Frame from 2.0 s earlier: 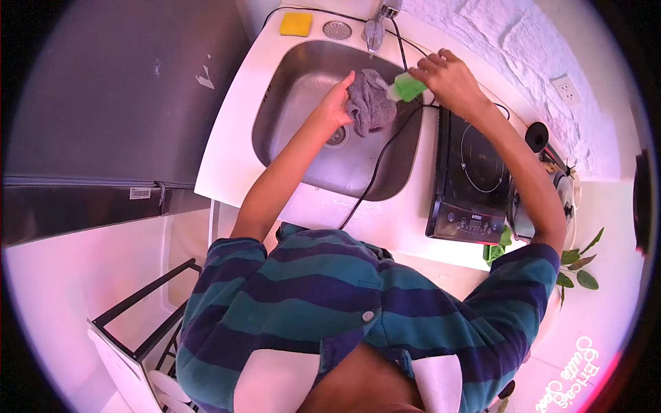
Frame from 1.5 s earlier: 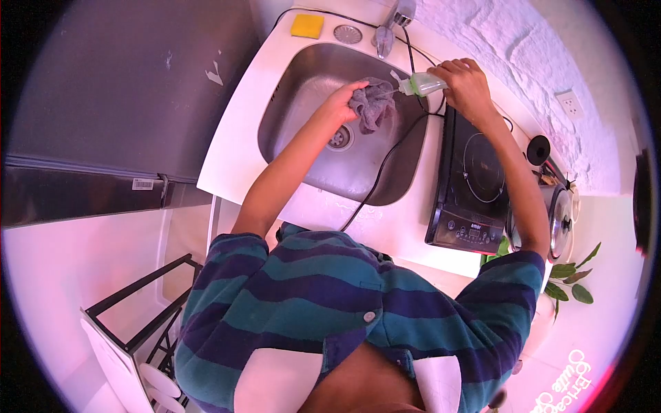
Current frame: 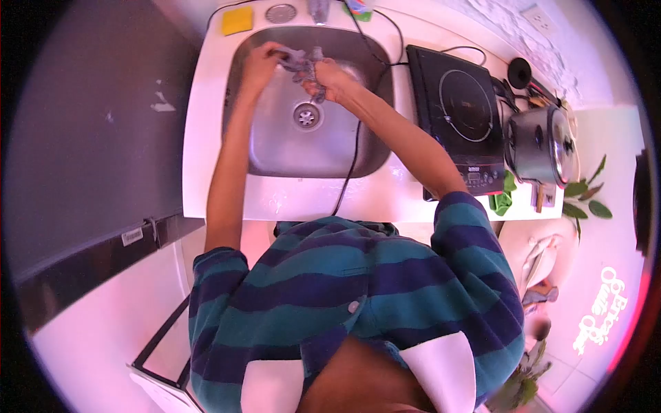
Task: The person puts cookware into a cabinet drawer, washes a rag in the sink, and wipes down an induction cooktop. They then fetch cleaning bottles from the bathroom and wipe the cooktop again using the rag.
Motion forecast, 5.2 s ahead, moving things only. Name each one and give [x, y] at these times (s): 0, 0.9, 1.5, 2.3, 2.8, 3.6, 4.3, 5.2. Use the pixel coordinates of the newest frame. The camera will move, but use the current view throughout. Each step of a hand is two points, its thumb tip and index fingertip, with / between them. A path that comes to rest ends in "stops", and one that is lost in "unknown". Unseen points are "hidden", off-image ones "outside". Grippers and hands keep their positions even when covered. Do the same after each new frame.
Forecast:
gray rag: [303, 68] [374, 87] [454, 150] [455, 135] [446, 107] [443, 113] [473, 78] [490, 142]
black induction cooktop: [460, 119] [460, 119] [460, 125] [466, 135] [458, 134] [458, 132] stops
left hand: [279, 54]/[282, 48] [352, 23]/[352, 32] [436, 200]/[422, 175] [436, 194]/[428, 184] [434, 192]/[420, 177] [431, 193]/[415, 178] [433, 193]/[416, 179] [437, 191]/[422, 176]
right hand: [302, 62]/[294, 67] [427, 79]/[404, 80] [454, 166]/[463, 133] [432, 156]/[433, 131] [427, 96]/[421, 75] [422, 109]/[414, 91] [473, 62]/[473, 55] [487, 147]/[501, 137]

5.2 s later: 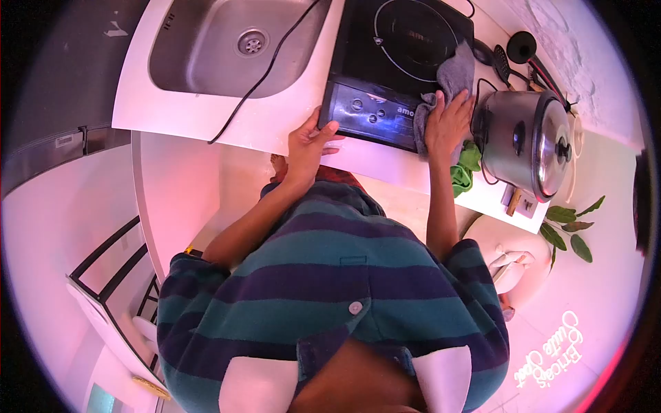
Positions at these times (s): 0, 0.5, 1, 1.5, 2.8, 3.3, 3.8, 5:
gray rag: [447, 91] [440, 110] [332, 92] [404, 96] [445, 30] [423, 10] [350, 10] [425, 129]
black induction cooktop: [403, 64] [393, 62] [398, 62] [396, 60] [396, 58] [386, 57] [392, 57] [396, 64]
left hand: [337, 124]/[329, 106] [326, 125]/[326, 109] [311, 131]/[323, 125] [326, 121]/[325, 106] [322, 117]/[315, 98] [320, 118]/[314, 96] [320, 109]/[318, 90] [292, 106]/[310, 108]
right hand: [439, 94]/[466, 91] [437, 117]/[452, 118] [313, 78]/[318, 74] [373, 79]/[404, 62] [450, 14]/[460, 9] outside [324, 18]/[323, 3] [419, 140]/[433, 121]

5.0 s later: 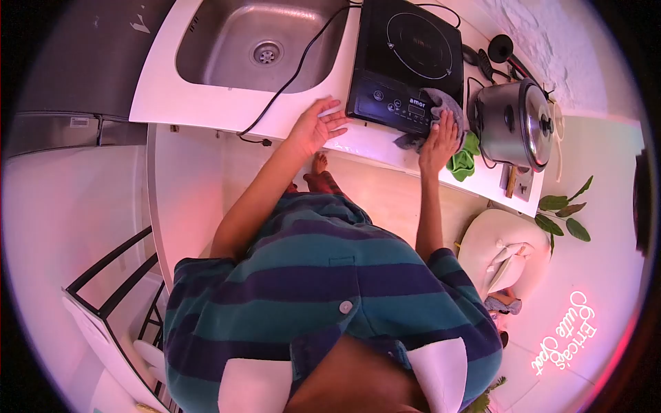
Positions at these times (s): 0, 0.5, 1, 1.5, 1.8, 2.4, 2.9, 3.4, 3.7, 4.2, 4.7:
gray rag: [436, 116] [415, 115] [373, 88] [428, 111] [402, 90] [430, 110] [375, 99] [429, 116] [437, 107] [434, 29] [434, 89]
black induction cooktop: [409, 64] [410, 63] [411, 62] [411, 61] [411, 62] [409, 61] [419, 64] [410, 50] [413, 42] [409, 36] [412, 44]
left hand: [327, 97]/[339, 102] [338, 104]/[339, 97] [340, 107]/[342, 100] [345, 108]/[342, 100] [347, 106]/[342, 102] [350, 111]/[347, 105] [346, 113]/[348, 106] [328, 77]/[320, 65] [359, 58]/[345, 38] [360, 55]/[343, 33] [363, 62]/[345, 38]
right hand: [433, 125]/[441, 109] [411, 126]/[415, 109] [349, 97]/[353, 90] [442, 102]/[449, 95] [403, 95]/[401, 84] [437, 100]/[443, 94] [382, 113]/[377, 92] [438, 118]/[450, 105] [450, 103]/[458, 90] [444, 10]/[447, 5] [449, 56]/[460, 55]

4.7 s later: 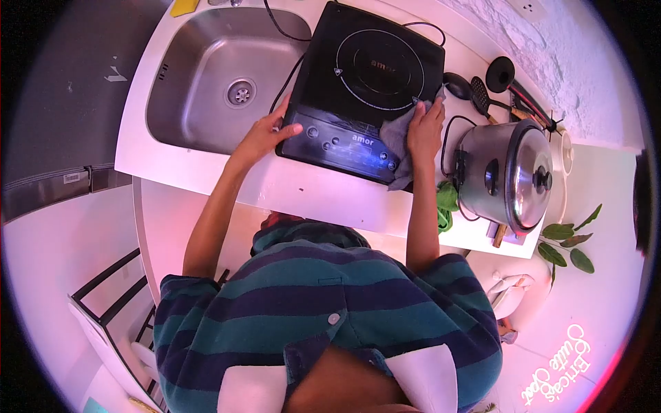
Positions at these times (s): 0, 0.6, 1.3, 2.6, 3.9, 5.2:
gray rag: [403, 139] [406, 47] [304, 24] [300, 119] [223, 74] [221, 64]
left hand: [302, 127]/[290, 92] [302, 145]/[288, 107] [308, 148]/[288, 101] outside [227, 40]/[233, 45] [224, 50]/[226, 49]
right hand: [422, 97]/[440, 93] [414, 25]/[420, 30] [290, 32]/[290, 19] [279, 127]/[282, 111] [215, 36]/[222, 34] [217, 54]/[220, 52]

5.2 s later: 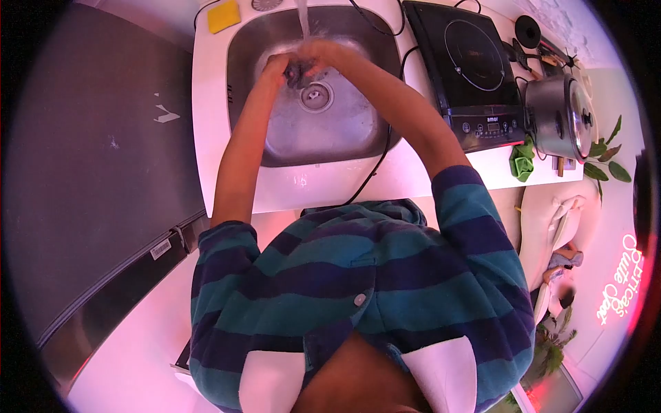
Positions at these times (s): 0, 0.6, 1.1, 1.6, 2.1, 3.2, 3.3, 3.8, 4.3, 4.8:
gray rag: [296, 70] [308, 77] [309, 71] [296, 84] [316, 81] [298, 50] [300, 56] [302, 67] [301, 91] [230, 168]
left hand: [295, 55]/[295, 54] [300, 55]/[302, 49] [303, 55]/[308, 63] [291, 81]/[286, 76] [306, 47]/[309, 48] [290, 31]/[295, 38] [299, 38]/[302, 45] [306, 37]/[309, 33] [282, 55]/[289, 67] [218, 160]/[201, 145]
right hand: [291, 60]/[289, 58] [298, 64]/[293, 65] [303, 73]/[311, 68] [290, 73]/[295, 70] [290, 45]/[287, 49] [307, 63]/[303, 44] [309, 67]/[303, 48] [293, 89]/[286, 82] [293, 104]/[303, 99] [326, 57]/[279, 46]

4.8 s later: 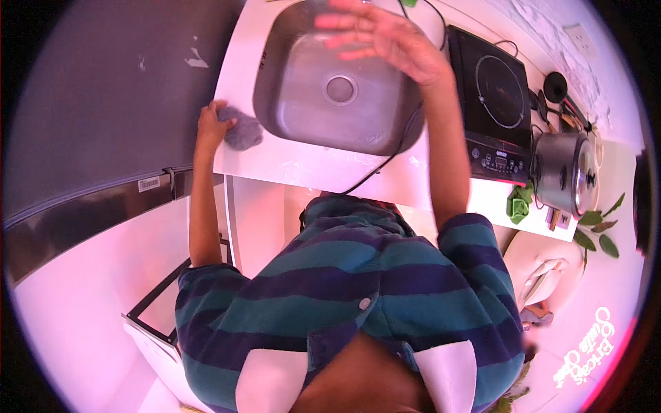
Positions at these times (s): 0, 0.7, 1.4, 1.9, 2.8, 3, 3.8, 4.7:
gray rag: [241, 129] [254, 131] [254, 131] hidden hidden hidden hidden hidden
left hand: [233, 116]/[222, 98] [504, 222]/[507, 219] [575, 271]/[575, 271] [589, 222]/[588, 219] [599, 111]/[597, 109] [590, 90]/[587, 87] [576, 77]/[572, 75] [563, 55]/[558, 52]
right hand: [373, 40]/[334, 20] [500, 259]/[497, 257] [529, 275]/[526, 273] [572, 215]/[569, 213] [572, 107]/[571, 108] [574, 54]/[571, 52] [551, 47]/[549, 48] [537, 13]/[534, 12]

